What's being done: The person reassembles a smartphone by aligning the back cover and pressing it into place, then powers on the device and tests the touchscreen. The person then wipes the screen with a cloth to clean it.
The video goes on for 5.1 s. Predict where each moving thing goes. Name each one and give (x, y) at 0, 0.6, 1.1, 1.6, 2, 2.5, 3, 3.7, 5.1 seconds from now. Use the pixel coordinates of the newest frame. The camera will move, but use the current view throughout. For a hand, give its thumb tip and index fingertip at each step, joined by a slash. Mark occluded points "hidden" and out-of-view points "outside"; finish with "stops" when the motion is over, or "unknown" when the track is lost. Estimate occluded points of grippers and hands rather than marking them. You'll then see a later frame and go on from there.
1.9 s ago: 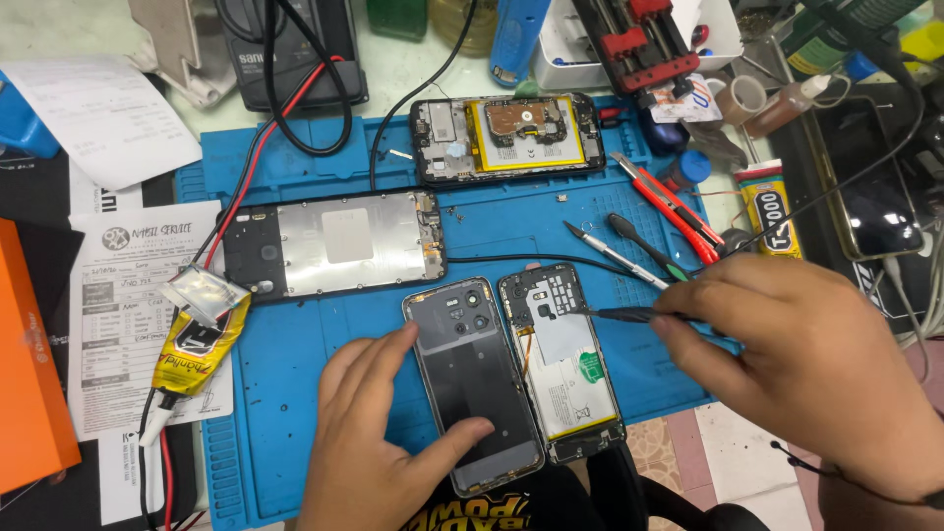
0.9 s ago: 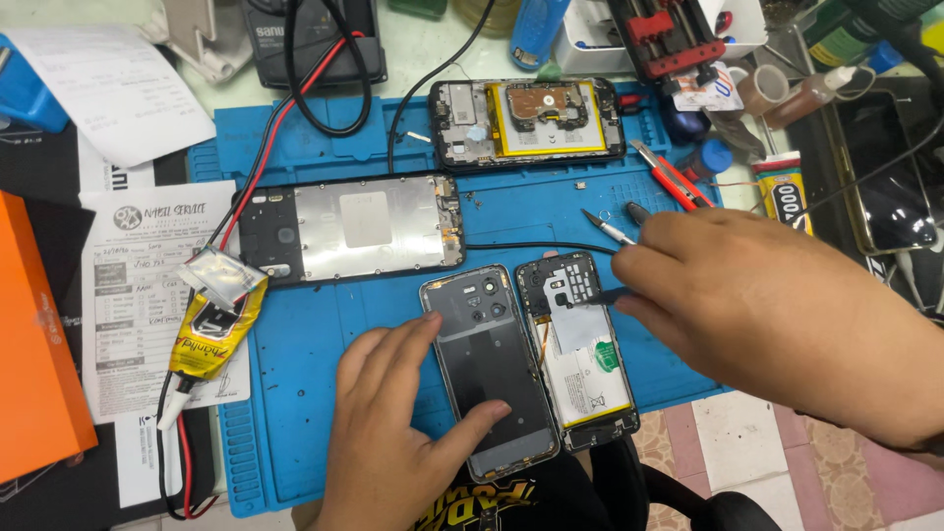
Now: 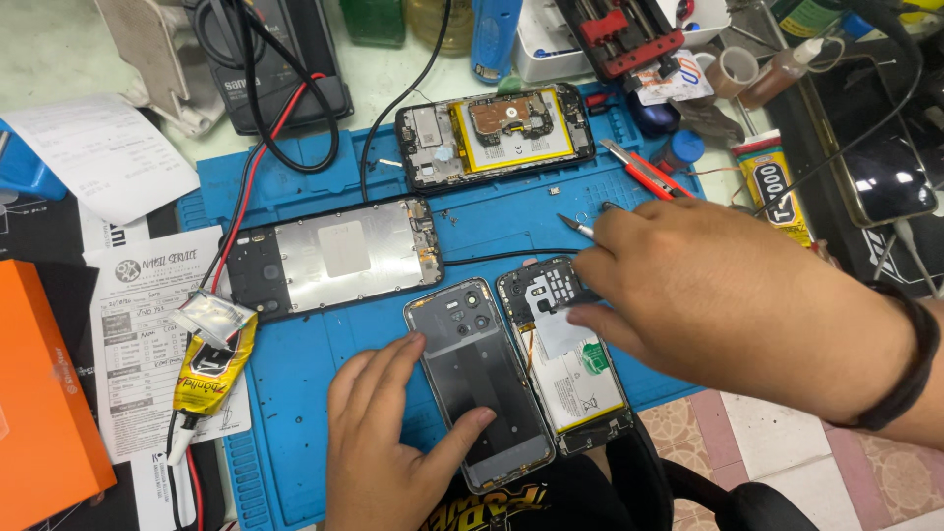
gray metal precision screwdriver: (590, 305) (601, 310) (612, 315) (597, 353) (599, 381) (595, 399) (600, 411) (586, 301) hidden
left hand: (483, 418)/(415, 343) (483, 421)/(416, 344) (481, 412)/(446, 361) (499, 407)/(494, 382) (503, 437)/(489, 423) (497, 444)/(492, 426) (520, 463)/(511, 417) (510, 449)/(396, 323) (483, 427)/(415, 345)
right hand: (581, 326)/(609, 285) (618, 316)/(643, 286) (628, 344)/(639, 305) (607, 360)/(619, 346) (618, 385)/(624, 377) (607, 402)/(604, 383) (617, 403)/(614, 396) (611, 315)/(608, 290) (579, 320)/(580, 301)

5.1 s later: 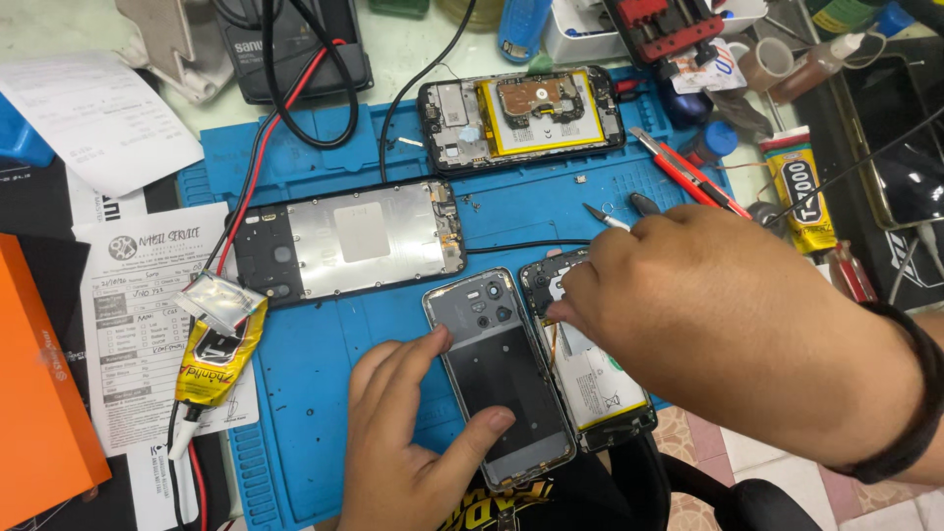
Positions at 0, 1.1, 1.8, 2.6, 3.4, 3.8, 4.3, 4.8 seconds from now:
gray metal precision screwdriver: hidden (617, 346) (615, 388) (627, 417) (691, 287) (671, 284) (644, 287) (637, 285)
left hand: (504, 420)/(437, 336) (543, 412)/(524, 385) (532, 443)/(514, 431) (551, 470)/(537, 453) (525, 457)/(432, 322) (527, 453)/(435, 323) (523, 445)/(437, 328) (502, 410)/(438, 330)
right hand: (609, 317)/(611, 298) (631, 345)/(646, 342) (635, 383)/(634, 382) (647, 430)/(648, 398) (696, 303)/(714, 278) (685, 295)/(715, 276) (654, 298)/(663, 266) (654, 297)/(654, 260)

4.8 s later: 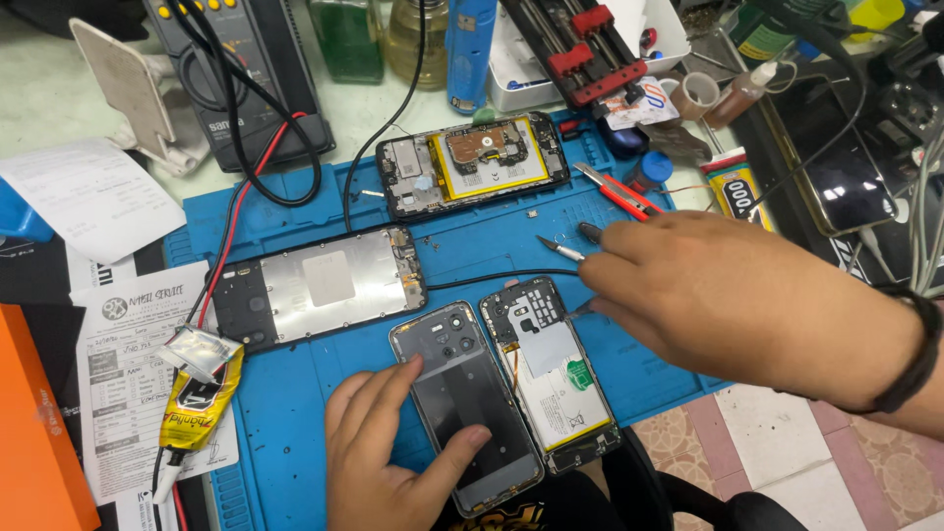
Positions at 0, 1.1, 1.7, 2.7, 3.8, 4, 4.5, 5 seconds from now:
gray metal precision screwdriver: (587, 308) (602, 308) (598, 397) (667, 398) (597, 282) (580, 287) hidden hidden
left hand: (479, 439)/(413, 364) (457, 419)/(415, 378) (504, 451)/(499, 425) (547, 493)/(485, 387) (602, 404)/(556, 318) (603, 402)/(554, 315) (590, 407)/(549, 317) (593, 409)/(548, 315)
right hand: (603, 318)/(600, 284) (600, 326)/(615, 295) (615, 419)/(615, 389) (662, 408)/(658, 381) (618, 302)/(608, 271) (592, 289)/(608, 270) (596, 289)/(597, 258) (589, 287)/(610, 253)

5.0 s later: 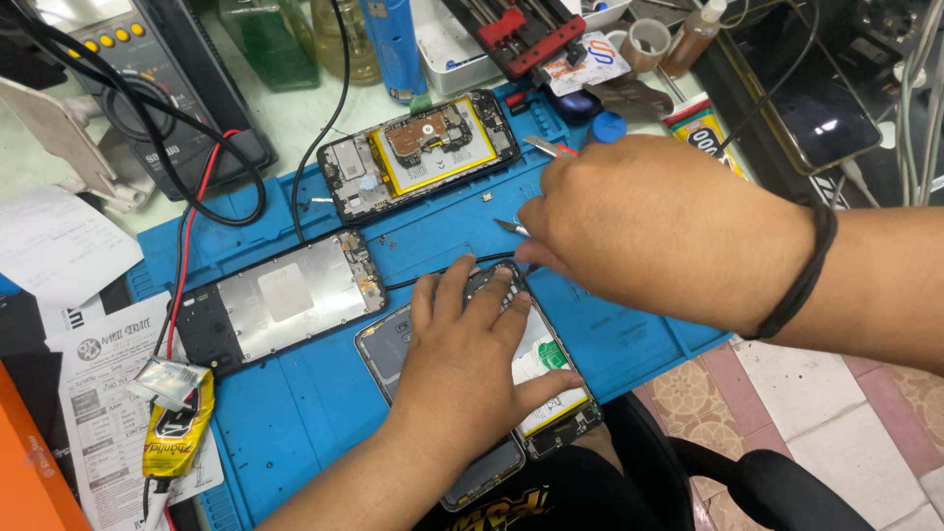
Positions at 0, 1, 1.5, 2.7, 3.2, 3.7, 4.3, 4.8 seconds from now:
gray metal precision screwdriver: hidden (597, 300) (601, 380) (640, 263) (552, 233) (541, 226) hidden hidden
left hand: (574, 386)/(521, 297) (526, 368)/(509, 331) (499, 428)/(491, 410) (564, 399)/(515, 308) (590, 385)/(518, 284) (594, 391)/(519, 285) (592, 414)/(514, 291) (592, 409)/(514, 289)
right hand: (550, 265)/(568, 226) (594, 302)/(626, 284) (619, 369)/(622, 377) (670, 280)/(667, 247) (566, 241)/(558, 214) (525, 231)/(522, 198) (520, 253)/(539, 218) (547, 245)/(545, 228)

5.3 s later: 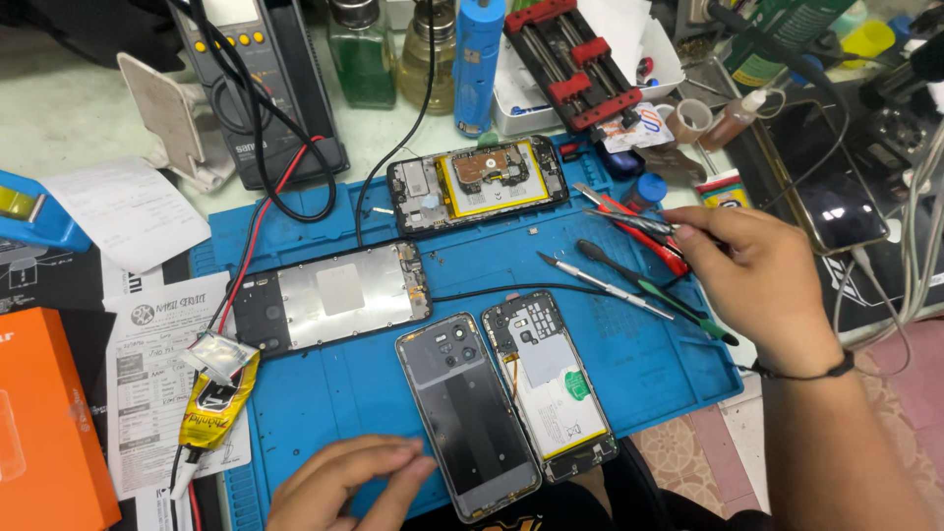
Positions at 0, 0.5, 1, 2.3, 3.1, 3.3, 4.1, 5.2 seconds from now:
gray metal precision screwdriver: (661, 227) (701, 259) (650, 278) stops
phone back cover, pale blue with gray inside: (468, 417) (468, 417) (468, 417) (489, 418) (517, 421) (478, 437) (505, 422) (470, 405)
smartphone body with green battery sticker: (549, 386) (549, 386) (549, 386) (553, 386) (553, 404) (557, 409) (541, 418) (494, 392)
left hand: (421, 465)/(403, 458) (421, 479)/(394, 450) (461, 463)/(400, 407) (504, 452)/(496, 395) outside/(491, 424) (486, 510)/(450, 421) (498, 492)/(493, 409) (505, 475)/(487, 380)
right hand: (684, 239)/(679, 220) (680, 250)/(688, 244) (565, 430)/(600, 349) (565, 433)/(595, 355) (573, 466)/(581, 419) (594, 466)/(607, 414) (583, 475)/(570, 416) (518, 446)/(504, 394)

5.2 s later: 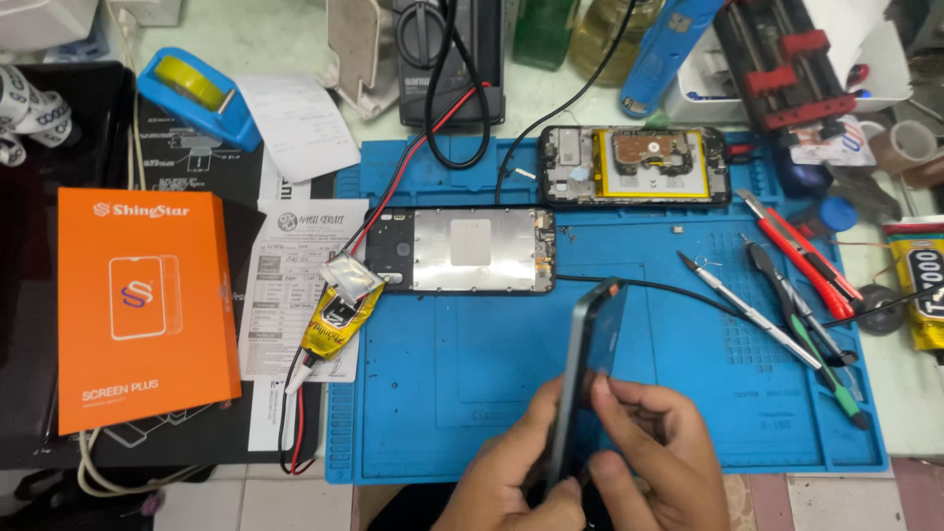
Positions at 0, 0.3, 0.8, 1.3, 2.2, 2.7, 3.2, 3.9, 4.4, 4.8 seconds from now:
phone back cover, pale blue with gray inside: (571, 395) (521, 353) (584, 337) (603, 363) (613, 400) (638, 422) (643, 432) (623, 416) (662, 453) (679, 464)
smartphone body with green battery sticker: (594, 389) (567, 361) (576, 391) (595, 402) (609, 428) (673, 447) (651, 453) (617, 435) (651, 466) (677, 479)
left hand: (590, 476)/(587, 375) (537, 405)/(545, 344) (540, 379)/(550, 328) (565, 398)/(574, 347) (595, 422)/(608, 386) (605, 434)/(624, 398) (620, 433)/(632, 407) (629, 457)/(616, 407) (628, 472)/(642, 435) (670, 483)/(683, 457)
right hand: (598, 450)/(597, 393) (601, 390)/(610, 349) (628, 384)/(643, 321) (646, 405)/(653, 355) (664, 449)/(670, 407) (685, 471)/(681, 410) (663, 458)/(680, 427) (671, 465)/(712, 432) (657, 508)/(683, 440) (644, 482)/(697, 453)

